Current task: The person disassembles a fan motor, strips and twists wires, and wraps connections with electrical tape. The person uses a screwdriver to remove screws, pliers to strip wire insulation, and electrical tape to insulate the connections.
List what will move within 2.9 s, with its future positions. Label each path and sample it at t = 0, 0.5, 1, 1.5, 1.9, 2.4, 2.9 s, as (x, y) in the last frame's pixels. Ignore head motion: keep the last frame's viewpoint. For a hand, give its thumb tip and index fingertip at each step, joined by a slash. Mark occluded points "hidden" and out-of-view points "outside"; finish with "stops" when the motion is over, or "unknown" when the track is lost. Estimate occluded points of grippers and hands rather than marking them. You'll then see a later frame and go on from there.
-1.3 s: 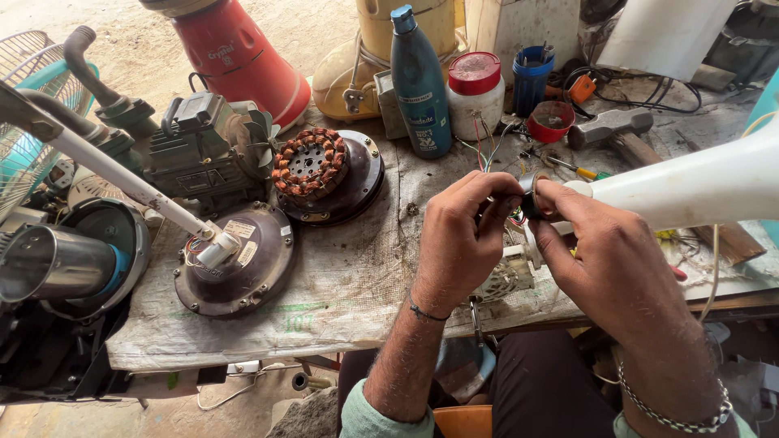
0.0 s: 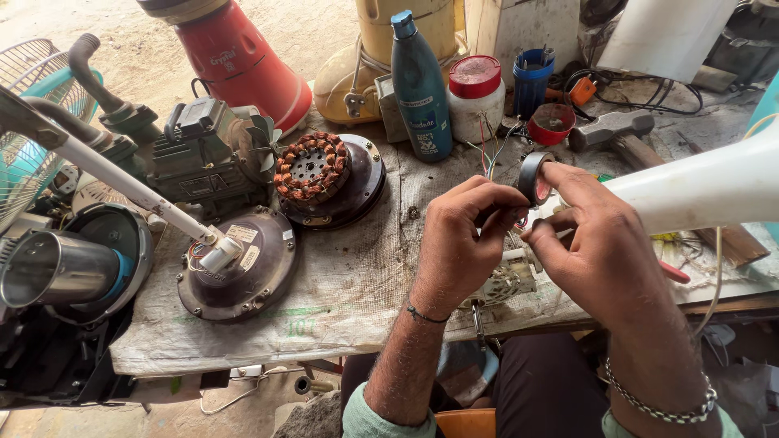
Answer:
black electrical tape roll: (536, 178) (539, 213) (538, 202) (527, 175) (528, 218) (536, 195) (532, 200)
left hand: (520, 214)/(522, 203) (507, 207)/(521, 187) (513, 208)/(519, 199) (511, 210)/(499, 188) (503, 205)/(513, 193) (514, 208)/(519, 197) (504, 207)/(512, 180)
right hand: (537, 228)/(541, 166) (548, 236)/(547, 219) (537, 239)/(539, 186) (546, 245)/(535, 176) (535, 245)/(538, 225) (526, 239)/(537, 184) (581, 224)/(539, 207)

